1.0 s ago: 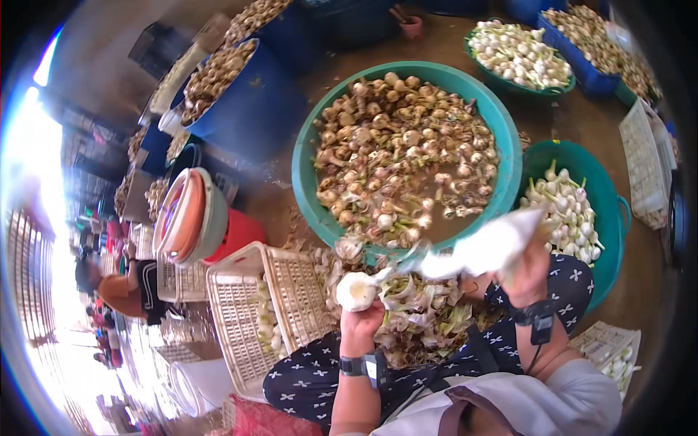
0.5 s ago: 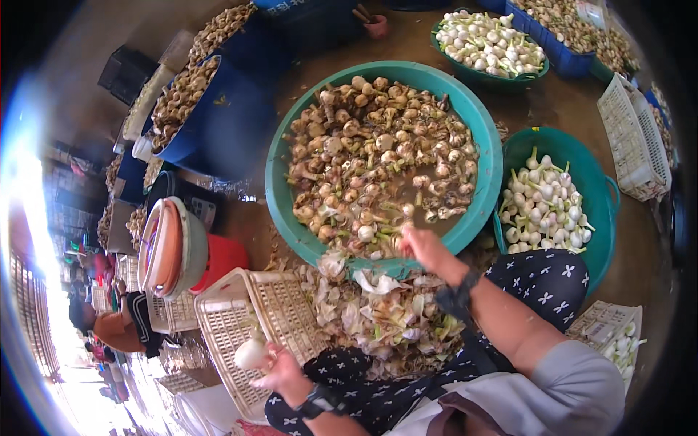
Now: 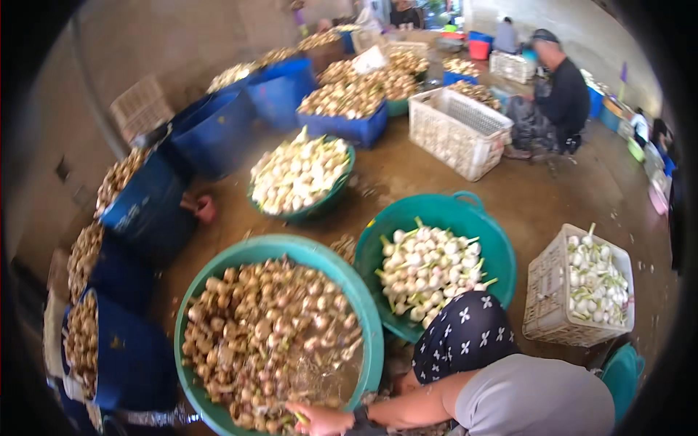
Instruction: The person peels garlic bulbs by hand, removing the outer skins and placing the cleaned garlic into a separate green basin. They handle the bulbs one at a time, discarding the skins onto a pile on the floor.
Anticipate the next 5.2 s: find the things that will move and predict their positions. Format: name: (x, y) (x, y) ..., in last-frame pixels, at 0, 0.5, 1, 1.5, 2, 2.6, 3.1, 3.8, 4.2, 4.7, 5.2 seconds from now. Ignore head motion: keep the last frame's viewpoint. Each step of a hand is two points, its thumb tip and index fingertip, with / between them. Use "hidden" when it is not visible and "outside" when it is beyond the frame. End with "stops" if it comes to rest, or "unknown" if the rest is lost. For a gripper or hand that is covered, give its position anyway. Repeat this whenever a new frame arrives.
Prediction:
garlic bulb with green stem: (302, 419) (328, 431) outside outside outside outside hidden hidden hidden hidden hidden
garlic bulb with green stem: hidden hidden hidden hidden hidden hidden hidden (338, 432) (348, 435) outside (347, 365)
left hand: outside outside/(338, 434) outside outside outside outside (300, 428)/(290, 409) (318, 434)/(325, 425) outside/(344, 424) outside outside/(292, 418)
right hand: (301, 418)/(296, 415) outside (349, 431)/(359, 435) (379, 418)/(377, 424) outside outside/(367, 432) (355, 356)/(358, 350) (342, 427)/(347, 431) (347, 422)/(351, 428) outside/(367, 428) (317, 398)/(317, 395)

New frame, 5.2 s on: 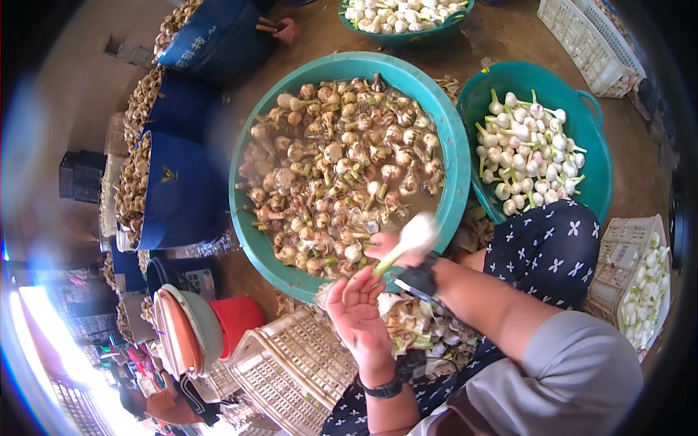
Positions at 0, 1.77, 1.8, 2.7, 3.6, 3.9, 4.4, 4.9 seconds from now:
purplish garlic bulb with stem: hidden hidden hidden (367, 295) (375, 297) (354, 311) (367, 318) (378, 321)
left hand: (347, 334)/(333, 285) (332, 331)/(340, 324) (331, 332)/(340, 324) (350, 278)/(360, 274) (375, 316)/(375, 304) (347, 319)/(345, 314) (376, 325)/(371, 320) (371, 321)/(367, 316)
right hand: (367, 258)/(367, 253) (424, 256)/(414, 265) (416, 270)/(408, 278) (378, 299)/(388, 296) (381, 297)/(376, 300) (414, 334)/(406, 325) (380, 322)/(376, 315) (401, 327)/(398, 319)

